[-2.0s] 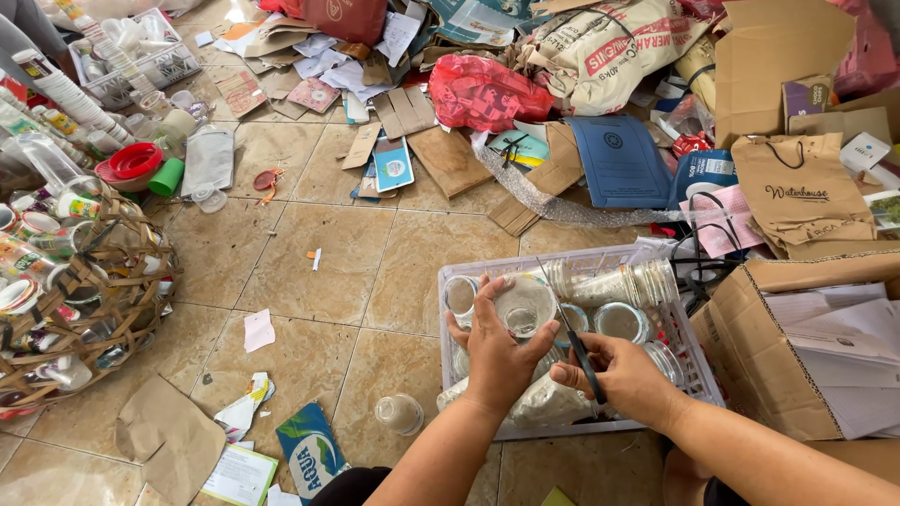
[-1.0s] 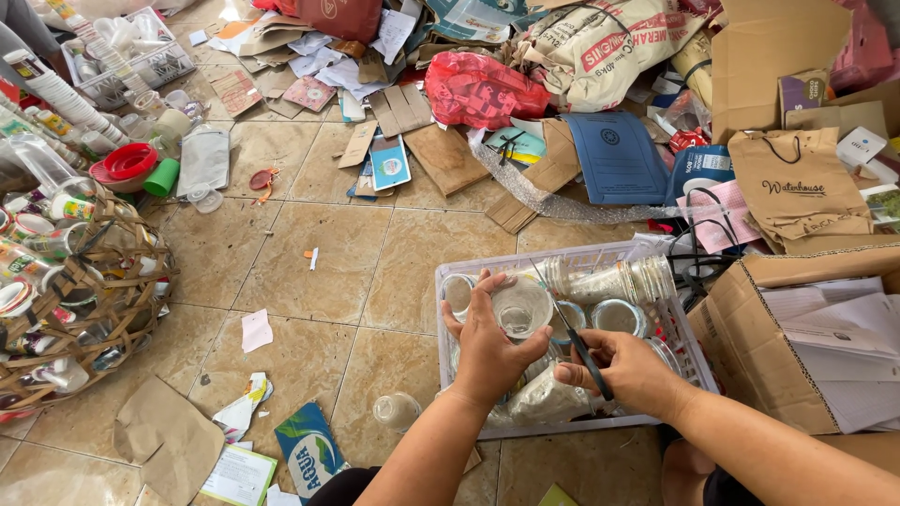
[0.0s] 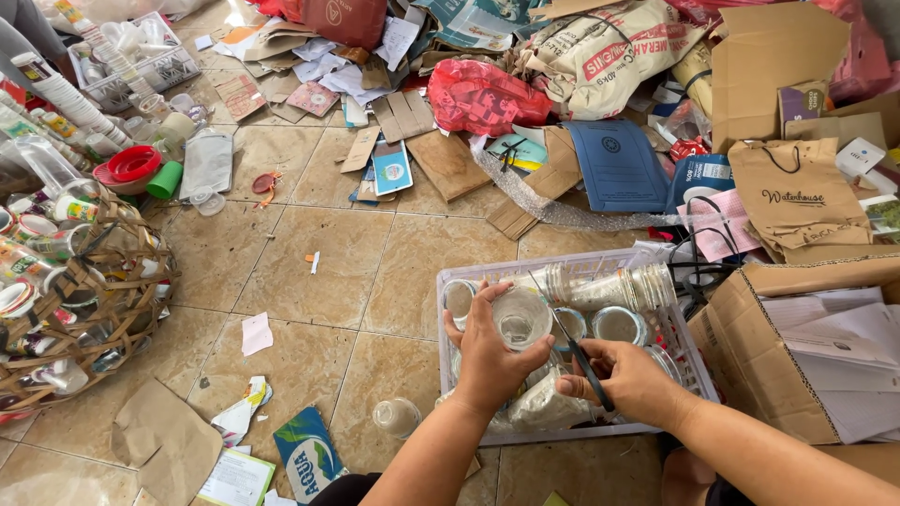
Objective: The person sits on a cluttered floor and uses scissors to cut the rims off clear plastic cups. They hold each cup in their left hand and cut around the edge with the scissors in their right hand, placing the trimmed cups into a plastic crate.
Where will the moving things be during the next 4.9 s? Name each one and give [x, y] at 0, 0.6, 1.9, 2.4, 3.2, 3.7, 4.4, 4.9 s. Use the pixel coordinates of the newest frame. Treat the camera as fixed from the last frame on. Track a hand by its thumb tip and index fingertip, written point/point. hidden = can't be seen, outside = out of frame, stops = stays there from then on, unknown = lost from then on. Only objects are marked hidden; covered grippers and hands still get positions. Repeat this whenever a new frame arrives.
right hand: [558, 388]/[586, 387] [561, 385]/[581, 384] [558, 382]/[577, 382] [561, 382]/[586, 383] [556, 389]/[574, 389] [552, 395]/[569, 381] stops

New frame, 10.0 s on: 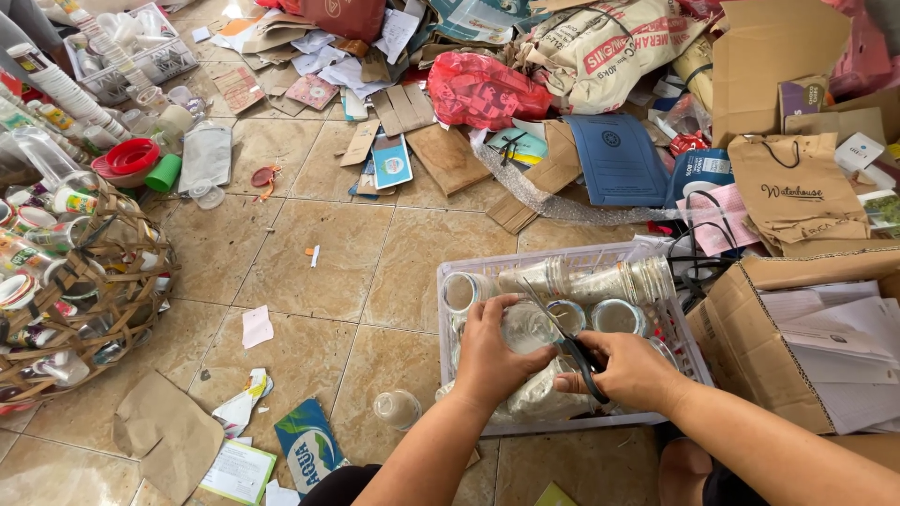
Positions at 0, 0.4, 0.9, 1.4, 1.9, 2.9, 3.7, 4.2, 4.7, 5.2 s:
black-handled scissors: [567, 339] [566, 338] [569, 338] [573, 340] [565, 342] [569, 342] [588, 322] [590, 309] [574, 349] [569, 345]
clear plastic cup: [527, 329] [523, 327] [524, 326] [521, 323] [523, 325] [523, 324] [557, 361] [551, 349] [503, 317] [511, 330]
left hand: [552, 355]/[517, 301] [549, 353]/[513, 298] [546, 354]/[514, 291] [539, 355]/[515, 292] [549, 348]/[514, 297] [548, 351]/[505, 297] [552, 392]/[559, 322] [565, 387]/[541, 308] [528, 348]/[496, 287] [530, 364]/[511, 300]
right hand: [550, 388]/[577, 376] [556, 388]/[582, 376] [558, 385]/[585, 375] [556, 381]/[578, 365] [551, 392]/[575, 371] [554, 387]/[581, 376] [577, 357]/[587, 355] [577, 339]/[577, 346] [553, 379]/[572, 372] [554, 390]/[581, 376]

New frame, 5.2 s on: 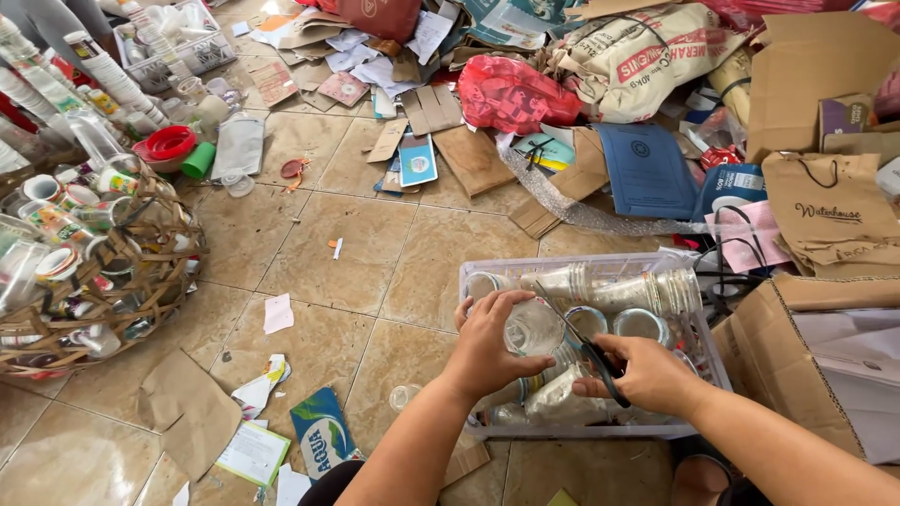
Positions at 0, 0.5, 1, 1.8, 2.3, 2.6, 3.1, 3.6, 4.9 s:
black-handled scissors: [589, 347] [589, 349] [589, 348] [587, 358] [586, 359] [586, 357] [586, 356] [604, 348] [617, 306]
left hand: [549, 364]/[533, 299] [555, 371]/[537, 302] [554, 377]/[539, 306] [543, 378]/[539, 312] [539, 377]/[529, 309] [539, 376]/[530, 307] [541, 373]/[531, 306] [546, 369]/[526, 307] [523, 350]/[512, 321]
right hand: [573, 391]/[600, 379] [577, 401]/[602, 378] [574, 403]/[605, 380] [574, 405]/[592, 381] [578, 409]/[602, 390] [577, 405]/[598, 388] [579, 405]/[596, 380] [582, 378]/[596, 368] [596, 325]/[583, 331]

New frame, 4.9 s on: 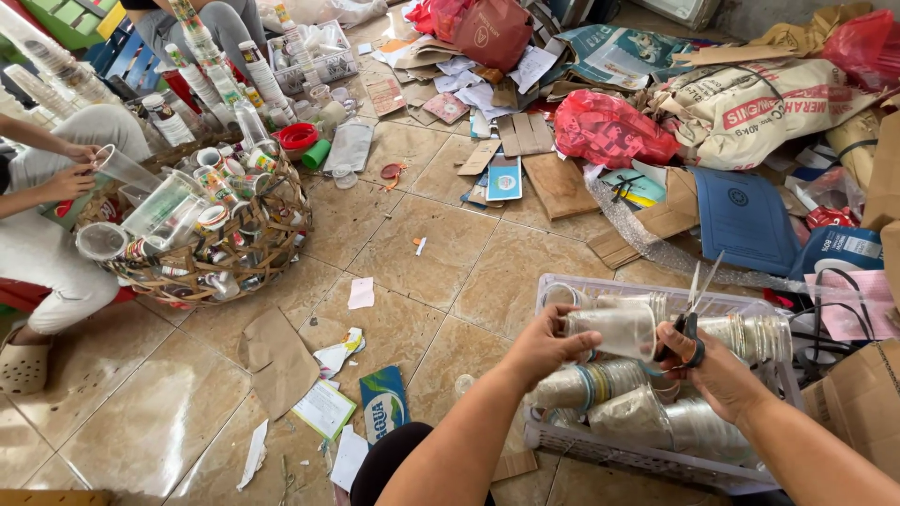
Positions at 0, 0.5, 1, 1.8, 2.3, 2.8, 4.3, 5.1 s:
black-handled scissors: [689, 318] [674, 354] [665, 361] [681, 347] [738, 337] [732, 339] [737, 333] [750, 333]
clear plastic cup: [612, 333] [455, 320] [462, 376] [467, 380] stops
left hand: [591, 337]/[582, 315] [453, 330]/[433, 305] [451, 371]/[443, 349] [498, 341]/[482, 310] [553, 353]/[546, 334] [573, 355]/[545, 326] [582, 357]/[556, 325] [566, 309]/[561, 311]
right hand: [665, 330]/[650, 339] [661, 406]/[672, 378] [656, 397]/[669, 387] [669, 389]/[677, 369] [719, 371]/[735, 368] [719, 376]/[730, 370] [722, 370]/[735, 362] [732, 366]/[741, 364]

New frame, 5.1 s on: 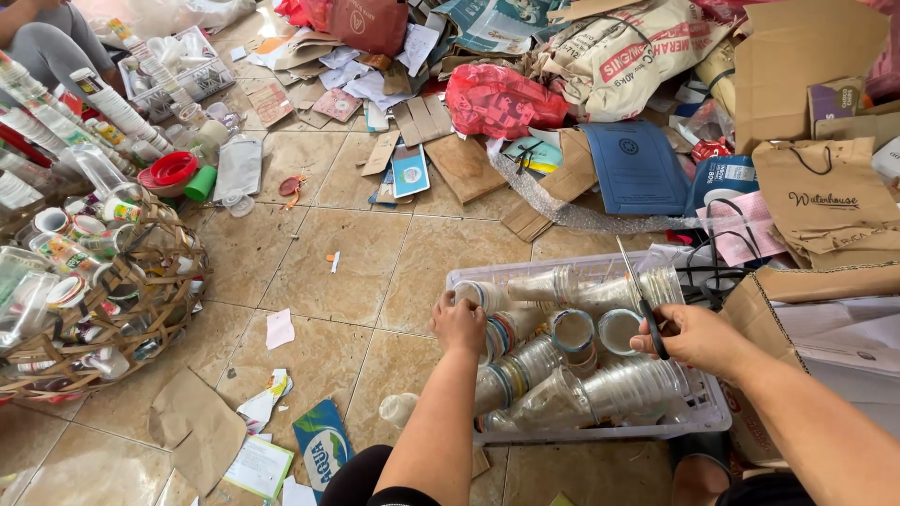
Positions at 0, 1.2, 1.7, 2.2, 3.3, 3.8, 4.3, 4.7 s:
black-handled scissors: [644, 305] [640, 292] [604, 313] [607, 315] [582, 363] [586, 364] [586, 367] [594, 359]
clear plastic cup: [467, 297] [473, 270] [561, 360] [557, 366] [508, 328] stops
left hand: [479, 309]/[476, 312] [495, 288]/[465, 253] [586, 394]/[553, 314] [579, 418]/[559, 327] [538, 356]/[496, 298] stops
right hand: [634, 342]/[642, 336] [626, 335]/[635, 319] [579, 350]/[590, 345] [590, 359]/[596, 355] [597, 417]/[606, 380] [604, 418]/[606, 382] [603, 416]/[608, 386] [600, 408]/[611, 387]

